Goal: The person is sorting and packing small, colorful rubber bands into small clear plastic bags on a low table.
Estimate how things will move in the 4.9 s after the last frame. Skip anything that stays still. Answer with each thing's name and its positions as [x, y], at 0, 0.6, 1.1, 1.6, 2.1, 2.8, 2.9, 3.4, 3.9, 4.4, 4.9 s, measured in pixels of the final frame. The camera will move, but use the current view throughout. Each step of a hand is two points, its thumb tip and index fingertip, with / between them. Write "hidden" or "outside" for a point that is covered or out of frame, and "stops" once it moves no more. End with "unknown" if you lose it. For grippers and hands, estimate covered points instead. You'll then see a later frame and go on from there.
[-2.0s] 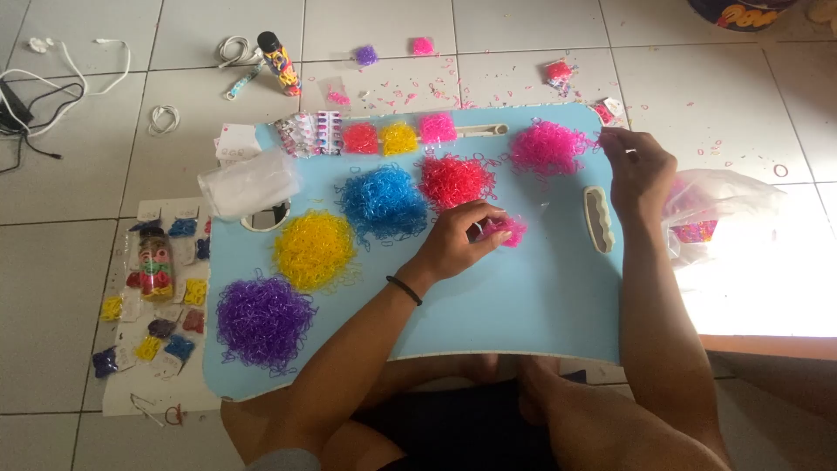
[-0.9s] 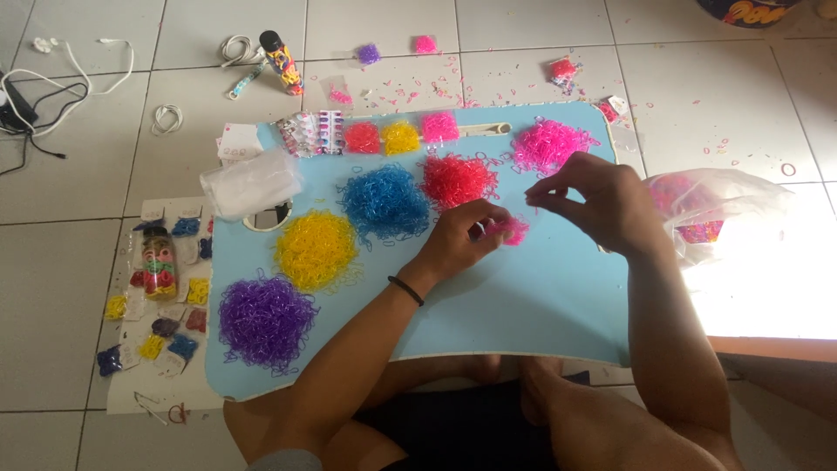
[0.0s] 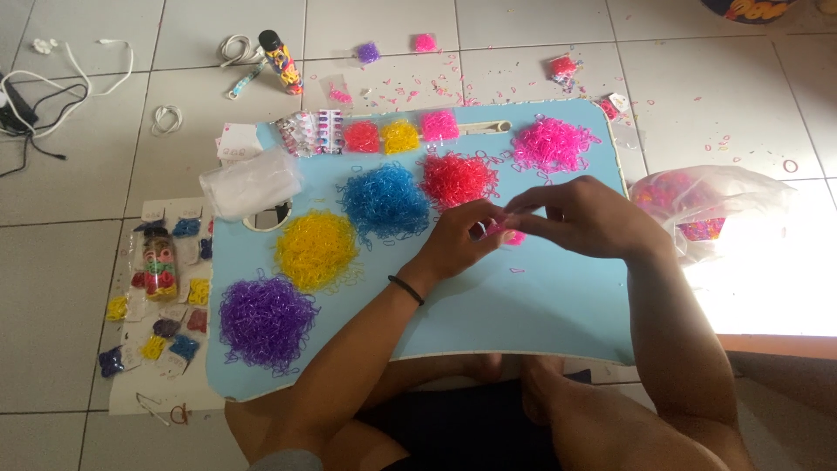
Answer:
small clear bag of pink rubber bands: [509, 232] [512, 227] [503, 212] [504, 213] [504, 212] [504, 217] [506, 217] [507, 218] [506, 219] [506, 218] [510, 225]
left hand: [504, 233]/[508, 221] [507, 233]/[509, 219] [498, 216]/[500, 199] [501, 219]/[502, 203] [502, 220]/[502, 204] [503, 224]/[503, 205] [505, 226]/[504, 207] [506, 227]/[506, 209] [506, 228]/[505, 209] [505, 227]/[505, 210] [509, 233]/[511, 214]
right hand: [517, 226]/[509, 218] [566, 202]/[567, 190] [536, 210]/[527, 204] [544, 183]/[536, 179] [521, 161]/[512, 155] [547, 150]/[534, 138] [535, 162]/[522, 158] [531, 160]/[532, 145] [530, 145]/[533, 150] [548, 140]/[545, 135] [551, 179]/[548, 173]

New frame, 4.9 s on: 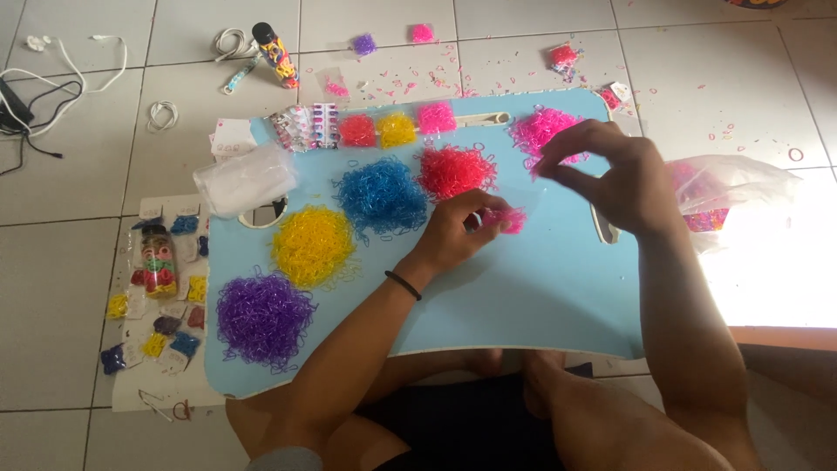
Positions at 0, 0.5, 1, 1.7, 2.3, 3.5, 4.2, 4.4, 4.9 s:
small clear bag of pink rubber bands: [507, 220] [508, 223] [508, 223] [510, 225] [502, 213] [469, 259] stops
left hand: [506, 228]/[508, 209] [505, 230]/[509, 211] [505, 229]/[508, 213] [507, 231]/[514, 212] [506, 230]/[508, 213] [484, 271]/[477, 251] [480, 264]/[468, 245] [482, 266]/[472, 249] [484, 268]/[474, 249]
right hand: [547, 173]/[544, 167] [527, 191]/[523, 187] [514, 207]/[514, 194] [527, 253]/[515, 224] [521, 210]/[516, 208] [506, 274]/[489, 239] [546, 239]/[539, 246] stops

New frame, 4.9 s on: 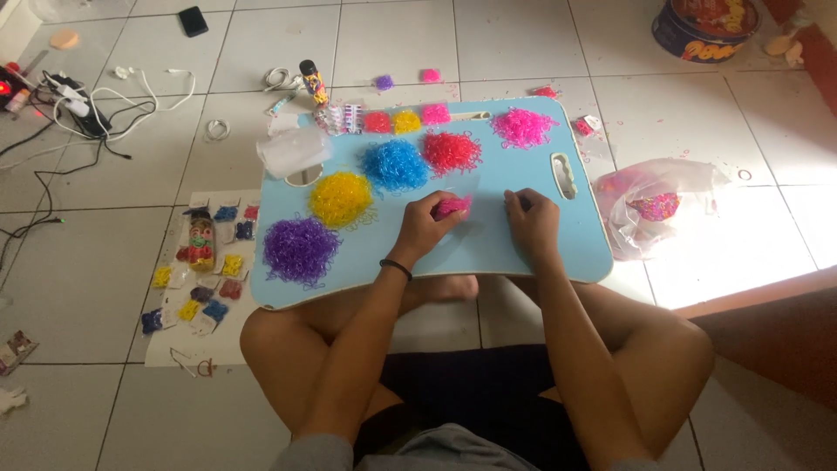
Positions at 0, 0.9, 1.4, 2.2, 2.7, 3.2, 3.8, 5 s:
small clear bag of pink rubber bands: [452, 205] [456, 208] [457, 214] [457, 210] [456, 210] [457, 215] [478, 219] [478, 235]
left hand: [465, 215]/[459, 203] [467, 218]/[461, 205] [468, 222]/[465, 211] [467, 221]/[462, 207] [464, 218]/[460, 207] [465, 224]/[462, 212] [460, 238]/[460, 228] [449, 238]/[458, 256]
right hand: [514, 194]/[509, 205] [511, 194]/[506, 204] [509, 190]/[505, 202] [508, 195]/[504, 206] [508, 197]/[505, 211] [499, 221]/[494, 207] [496, 212]/[493, 214] [495, 224]/[493, 227]

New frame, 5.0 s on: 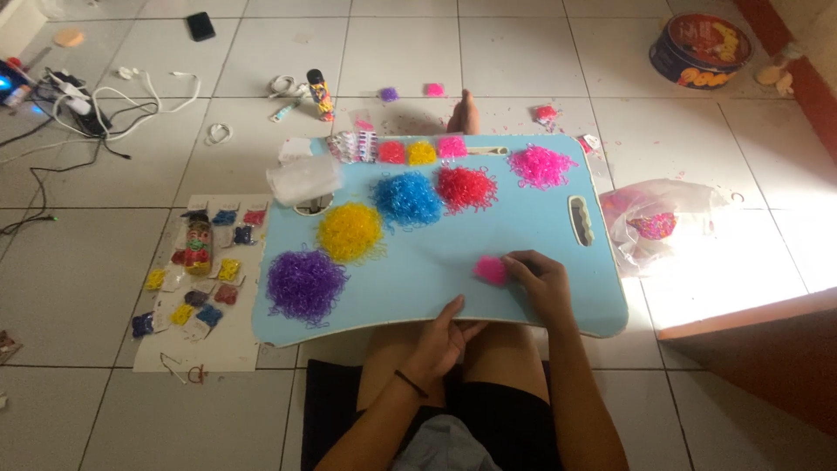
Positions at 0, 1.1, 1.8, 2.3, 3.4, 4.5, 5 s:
small clear bag of pink rubber bands: [492, 270] [472, 261] [475, 264] [476, 262] [475, 258] [463, 261] [467, 258]
left hand: [466, 278]/[472, 293] [471, 268]/[469, 263] [474, 271]/[472, 266] [473, 269]/[472, 263] [473, 264]/[471, 259] [459, 272]/[459, 264] [466, 268]/[464, 258]
right hand: [510, 261]/[506, 261] [514, 245]/[515, 239] [532, 184]/[543, 186] [539, 183]/[546, 185] [546, 186]/[544, 181] [537, 184]/[539, 183] [541, 195]/[543, 189]

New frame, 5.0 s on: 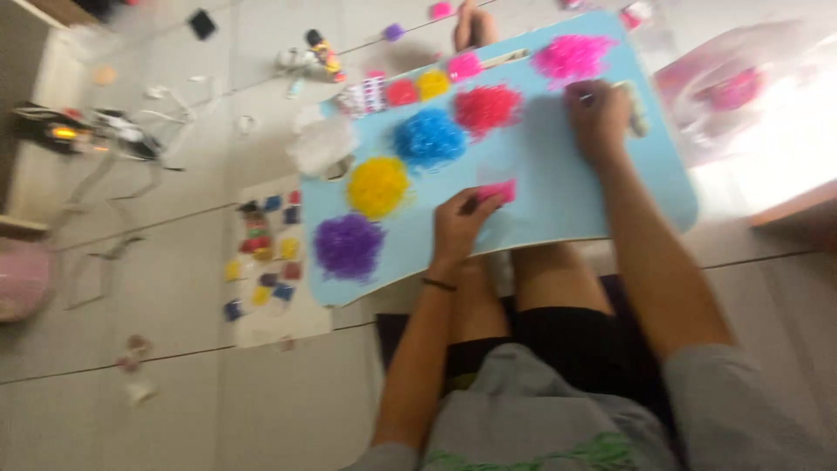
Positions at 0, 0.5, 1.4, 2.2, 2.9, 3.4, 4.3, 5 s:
small clear bag of pink rubber bands: [497, 192] [498, 196] [506, 200] [511, 200] [518, 212] [515, 196] stops
left hand: [498, 203]/[495, 194] [499, 202]/[494, 199] [502, 209]/[501, 202] [507, 212]/[505, 204] [513, 227]/[509, 214] [515, 203]/[511, 203] stops
right hand: [571, 98]/[572, 91] [552, 102]/[550, 98] [528, 125]/[514, 119] [516, 175]/[506, 170] [559, 186]/[562, 214] [552, 163]/[552, 182] [570, 89]/[578, 76] [567, 97]/[565, 94]

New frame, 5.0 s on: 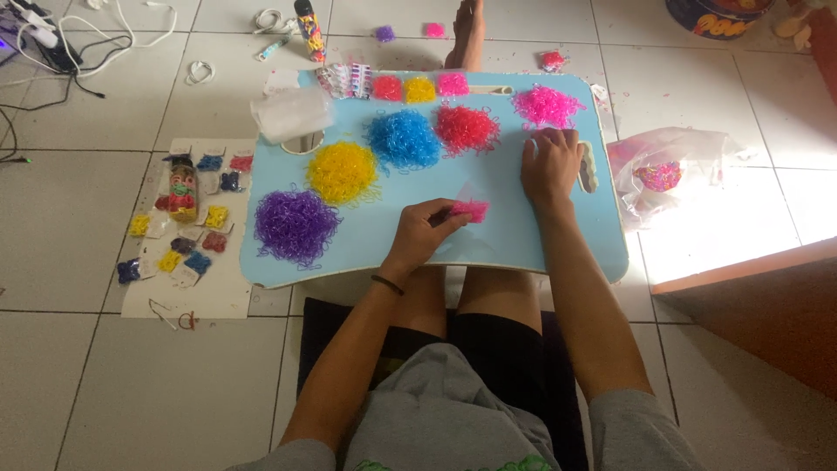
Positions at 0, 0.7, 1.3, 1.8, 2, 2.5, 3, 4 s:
right hand: [530, 139]/[529, 136] [537, 138]/[533, 141] [546, 139]/[539, 137] [551, 141]/[549, 129] [551, 140]/[547, 129] [529, 147]/[529, 142] [499, 193]/[479, 188] [480, 217]/[470, 203]

